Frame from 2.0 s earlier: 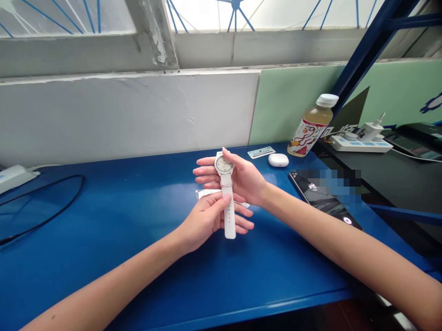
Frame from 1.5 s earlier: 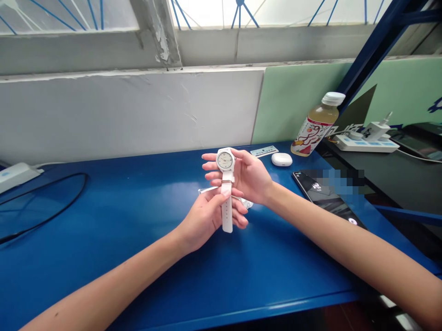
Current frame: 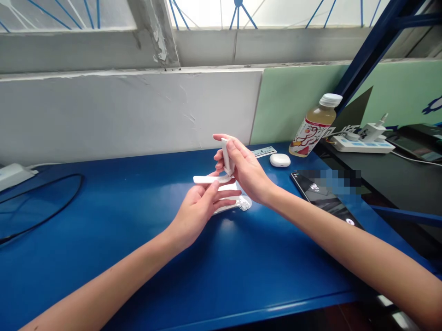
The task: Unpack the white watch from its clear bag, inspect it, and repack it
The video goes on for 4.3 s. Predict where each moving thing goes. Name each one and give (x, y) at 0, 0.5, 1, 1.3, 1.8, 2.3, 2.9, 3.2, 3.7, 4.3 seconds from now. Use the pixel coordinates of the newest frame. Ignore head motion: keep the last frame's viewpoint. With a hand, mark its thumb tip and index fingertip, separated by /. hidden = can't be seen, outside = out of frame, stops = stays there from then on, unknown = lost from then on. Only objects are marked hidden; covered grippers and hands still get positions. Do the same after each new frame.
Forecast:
white wristwatch: (225, 167) (226, 171) (231, 182) (233, 180) (233, 179) (219, 175) (246, 190) (253, 185) (248, 190) (243, 193)
left hand: (226, 178)/(234, 176) (227, 180)/(233, 174) (245, 198)/(248, 200) (245, 198)/(252, 203) (243, 198)/(251, 208) (216, 192)/(221, 193) (231, 209)/(231, 183) (225, 210)/(228, 189) (225, 207)/(231, 187) (226, 209)/(233, 189)
right hand: (227, 138)/(214, 138) (207, 164)/(223, 165) (215, 157)/(204, 157) (217, 157)/(209, 155) (229, 136)/(202, 151) (222, 159)/(213, 162) (253, 192)/(248, 183) (259, 184)/(254, 178) (258, 195)/(244, 186) (255, 199)/(240, 192)

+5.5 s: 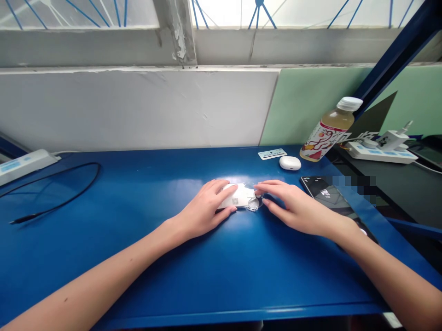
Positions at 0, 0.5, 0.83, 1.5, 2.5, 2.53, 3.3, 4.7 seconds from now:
clear plastic bag with white card: (242, 197) (241, 198) (242, 199) (239, 200) (239, 199) (239, 199) (241, 199) (253, 211)
left hand: (234, 207)/(239, 188) (236, 212)/(239, 189) (235, 211)/(239, 190) (235, 211)/(239, 191) (235, 209)/(241, 192) (235, 209)/(242, 193) (236, 210)/(242, 190) (228, 197)/(231, 192)
right hand: (264, 201)/(252, 192) (262, 205)/(249, 181) (264, 195)/(255, 187) (252, 205)/(245, 196) (250, 209)/(247, 205) (249, 210)/(246, 206) (268, 194)/(246, 184) (262, 188)/(260, 183)

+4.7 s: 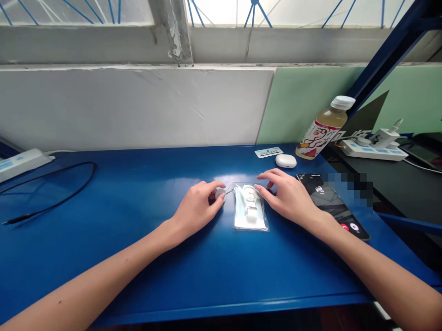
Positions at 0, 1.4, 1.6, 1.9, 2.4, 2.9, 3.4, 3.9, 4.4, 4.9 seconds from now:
white wristwatch: (251, 201) (245, 201) (246, 201) (246, 202) (244, 194) (245, 199) (245, 199) (243, 196) (243, 195) (240, 185)
clear plastic bag with white card: (249, 209) (245, 207) (244, 207) (244, 208) (240, 197) (240, 200) (240, 200) (239, 199) (239, 197) (239, 189)
left hand: (225, 195)/(227, 190) (242, 235)/(236, 184) (243, 234)/(235, 183) (242, 234)/(234, 183) (231, 206)/(230, 182) (232, 221)/(233, 186) (231, 219)/(232, 184) (231, 213)/(230, 184) (231, 213)/(230, 184) (230, 206)/(229, 179)
right hand: (258, 185)/(256, 181) (262, 227)/(252, 178) (262, 226)/(251, 183) (261, 227)/(250, 180) (259, 201)/(254, 189) (260, 212)/(252, 184) (258, 211)/(252, 181) (258, 211)/(253, 182) (260, 213)/(253, 182) (261, 190)/(253, 186)

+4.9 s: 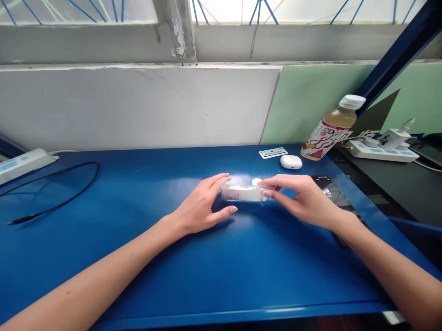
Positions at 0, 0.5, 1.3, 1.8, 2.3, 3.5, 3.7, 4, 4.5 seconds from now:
clear plastic bag with white card: (244, 191) (247, 202) (241, 205) stops
left hand: (234, 208)/(233, 180) (235, 216)/(236, 186) (235, 221)/(240, 189) (237, 223)/(243, 194) (236, 223)/(242, 195) (236, 224)/(242, 197) (236, 224)/(242, 198) (234, 224)/(240, 196) (233, 221)/(238, 195)
right hand: (267, 192)/(258, 187) (264, 199)/(255, 187) (253, 218)/(246, 189) (268, 207)/(241, 195) (268, 206)/(240, 195) (268, 206)/(241, 195) (268, 206)/(243, 196) (266, 206)/(247, 197) (265, 206)/(257, 200)

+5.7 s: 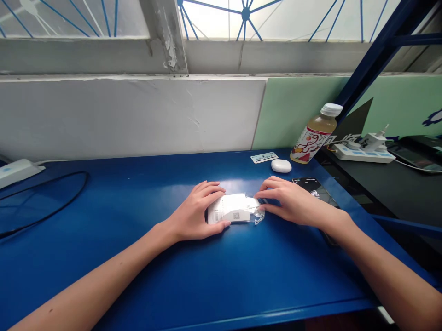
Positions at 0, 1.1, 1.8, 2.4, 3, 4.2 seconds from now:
white wristwatch: (253, 201) (258, 204) (261, 183) (278, 168) (258, 198) (232, 184)
clear plastic bag with white card: (233, 210) (233, 211) (231, 201) (233, 204) (245, 209) (245, 209)
left hand: (229, 224)/(231, 198) (231, 233)/(229, 201) (225, 217)/(226, 196) (224, 216)/(226, 195) (234, 220)/(232, 182) (244, 197)/(254, 212)
right hand: (260, 208)/(255, 204) (253, 213)/(250, 205) (265, 182)/(264, 178) (285, 161)/(286, 161) (262, 189)/(266, 192) (225, 155)/(205, 164)

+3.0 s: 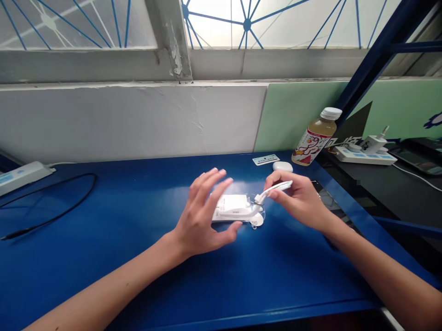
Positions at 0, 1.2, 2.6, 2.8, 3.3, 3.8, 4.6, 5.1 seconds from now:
white wristwatch: (261, 198) (235, 184) (237, 180) (238, 185) (236, 187) (238, 186) (235, 165) (236, 182)
left hand: (238, 219)/(236, 182) (247, 197)/(257, 211) (243, 190)/(254, 199) (248, 194)/(257, 208) (249, 197)/(255, 213) (250, 199)/(258, 213) (241, 190)/(242, 179) (245, 198)/(248, 202)
right hand: (264, 189)/(268, 192) (228, 157)/(210, 165) (236, 148)/(233, 157) (228, 162)/(217, 163) (224, 178)/(211, 167) (225, 175)/(213, 169) (231, 152)/(234, 160) (226, 163)/(217, 162)

